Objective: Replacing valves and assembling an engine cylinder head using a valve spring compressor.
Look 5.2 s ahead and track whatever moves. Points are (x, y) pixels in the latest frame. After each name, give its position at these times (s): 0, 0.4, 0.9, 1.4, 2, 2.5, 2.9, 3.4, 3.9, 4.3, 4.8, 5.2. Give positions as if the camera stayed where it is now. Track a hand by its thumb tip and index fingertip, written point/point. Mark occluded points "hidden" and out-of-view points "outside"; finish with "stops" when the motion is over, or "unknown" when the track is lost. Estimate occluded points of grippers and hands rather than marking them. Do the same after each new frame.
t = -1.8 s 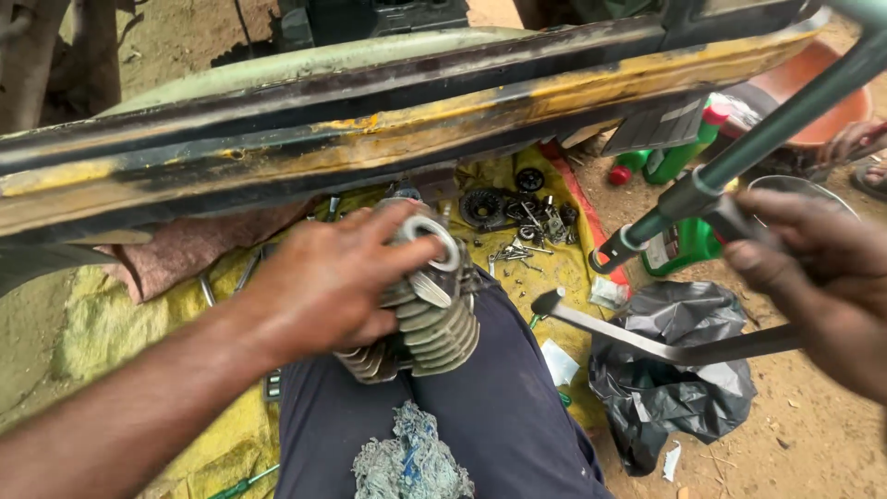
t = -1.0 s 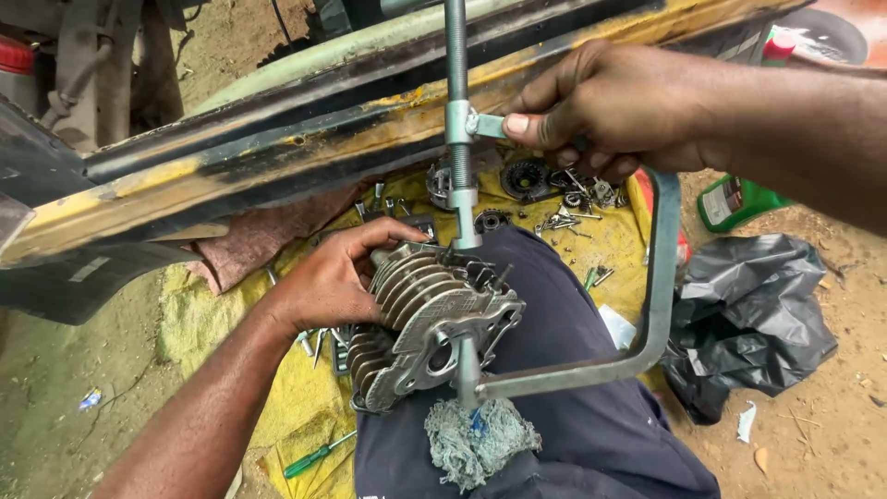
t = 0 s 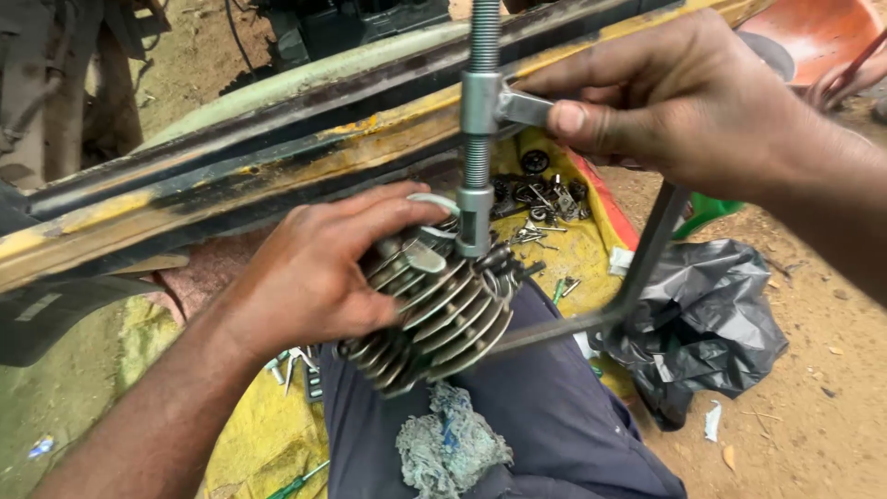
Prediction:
finned metal cylinder head: (430, 308) (471, 320) (482, 322) (480, 322) (480, 324) (481, 327) (481, 328) (479, 330) (481, 330) (484, 333) stops
C-frame valve spring compressor with T-handle: (499, 105) (560, 219) (584, 246) (585, 251) (580, 242) (581, 240) (575, 239) (561, 241) (565, 246) (568, 248) stops
left hand: (408, 311)/(444, 211) (427, 343)/(480, 265) (445, 348)/(493, 283) (444, 338)/(492, 280) (448, 329)/(491, 282) (452, 330)/(491, 283) (448, 331)/(491, 289) (452, 331)/(492, 293) (451, 334)/(493, 294) stops
right hand: (553, 125)/(522, 104) (601, 245)/(586, 209) (606, 220)/(612, 187) (646, 212)/(657, 183) (637, 179)/(643, 157) (643, 171)/(640, 136) (626, 169)/(631, 132) (613, 174)/(631, 134) (621, 186)/(624, 128) (627, 190)/(645, 156) (619, 184)/(629, 125) (615, 180)/(635, 145)

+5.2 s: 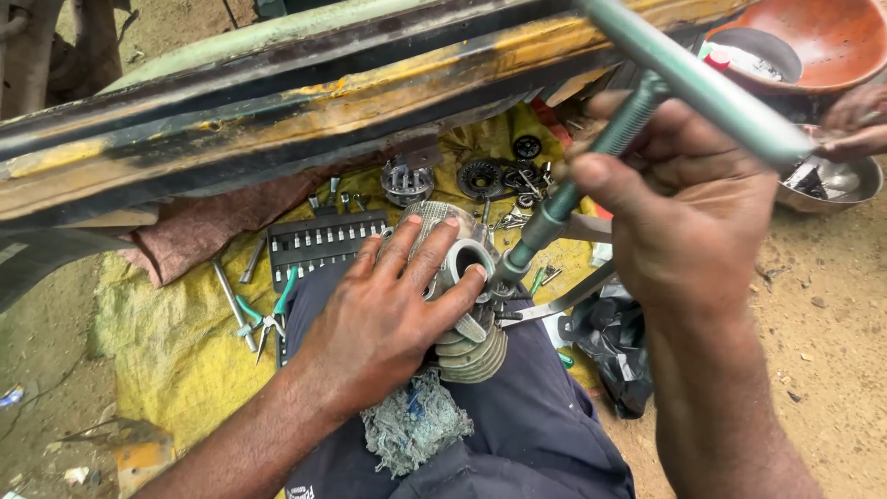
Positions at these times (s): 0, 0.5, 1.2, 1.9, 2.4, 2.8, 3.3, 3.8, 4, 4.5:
C-frame valve spring compressor with T-handle: (546, 226) (546, 227) (533, 235) (543, 233) (529, 232) (526, 240) (524, 242) (526, 239) (524, 253) (528, 218)
right hand: (593, 157)/(618, 121) (604, 158)/(630, 91) (626, 161)/(615, 106) (600, 160)/(642, 89) (586, 153)/(607, 114) (545, 177)/(573, 128) (544, 189)/(574, 129) (578, 169)/(594, 85) (527, 212)/(556, 165) (558, 141)/(570, 107)

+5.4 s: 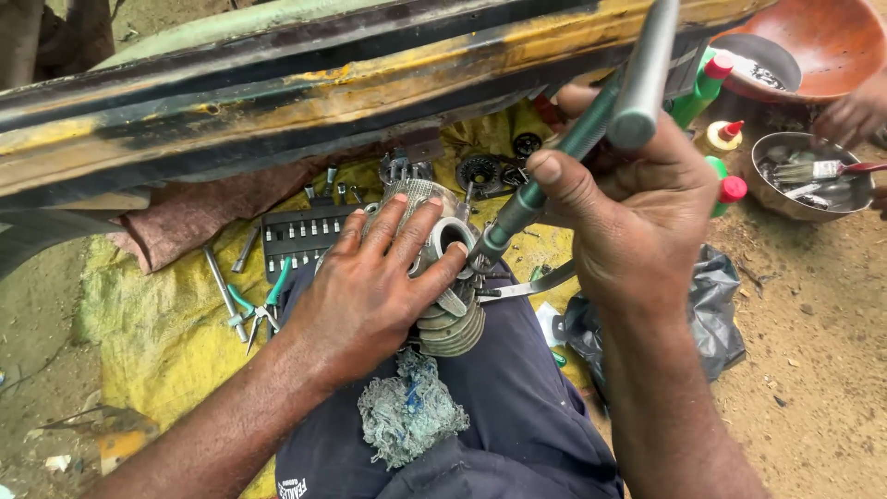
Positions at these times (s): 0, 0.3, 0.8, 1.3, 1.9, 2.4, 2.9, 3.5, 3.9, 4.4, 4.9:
finned metal cylinder head: (442, 286) (444, 285) (447, 288) (443, 290) (440, 298) (434, 300) stops
C-frame valve spring compressor with T-handle: (518, 212) (521, 209) (523, 203) (513, 214) (492, 227) (495, 226) (482, 222) (481, 238) (477, 237) stops
left hand: (416, 290)/(457, 247) (419, 288)/(458, 248) (422, 292)/(458, 250) (414, 291)/(453, 238) (417, 301)/(452, 241) (397, 295)/(450, 245) stops
right hand: (546, 160)/(578, 105) (577, 143)/(583, 63) (549, 153)/(571, 82) (536, 169)/(549, 86) (502, 198)/(534, 133) (555, 183)/(558, 120) (512, 181)/(546, 109) (505, 211)/(539, 126) (511, 204)/(542, 143) (512, 219)/(558, 177) (485, 202)/(532, 128)

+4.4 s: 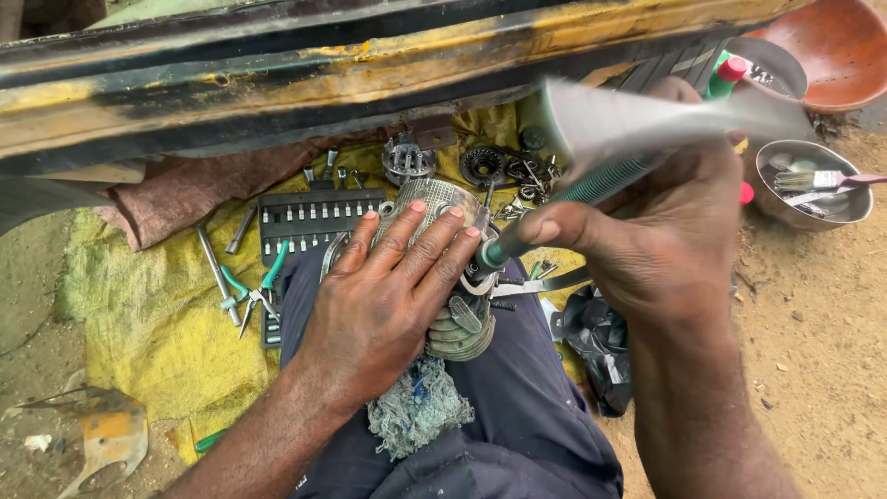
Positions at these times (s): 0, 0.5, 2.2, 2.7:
finned metal cylinder head: (453, 294) (453, 296) (474, 292) (462, 295)
C-frame valve spring compressor with T-handle: (516, 237) (511, 235) (553, 245) (550, 238)
left hand: (419, 290)/(471, 231) (419, 291)/(471, 230) (511, 331)/(499, 252) (475, 375)/(500, 236)
right hand: (562, 215)/(610, 174) (531, 196)/(584, 120) (658, 224)/(576, 135) (637, 176)/(561, 101)

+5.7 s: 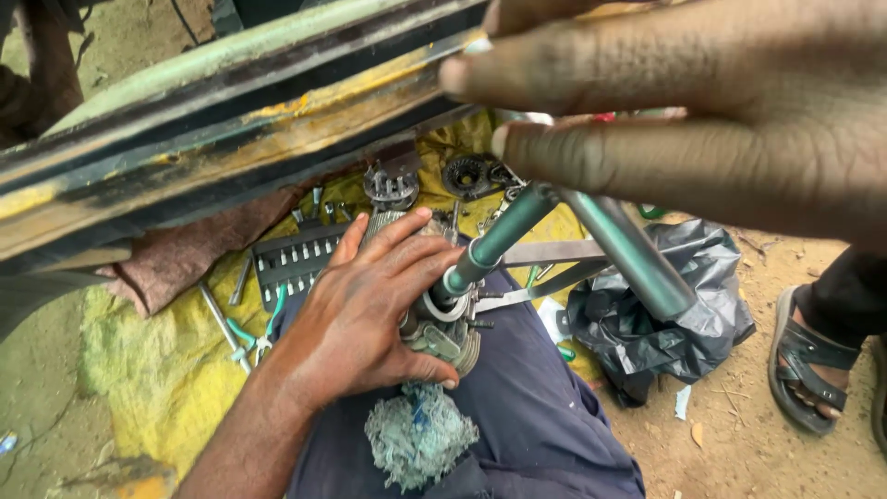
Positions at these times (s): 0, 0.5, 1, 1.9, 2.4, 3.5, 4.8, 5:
C-frame valve spring compressor with T-handle: hidden hidden (487, 251) (477, 257) (467, 267) (480, 263) (493, 227) (493, 228)
left hand: (450, 397)/(463, 253) (449, 398)/(458, 249) (452, 393)/(464, 250) (448, 396)/(464, 259) (445, 395)/(461, 259) (447, 396)/(463, 263) (447, 387)/(463, 232) (446, 389)/(463, 233)

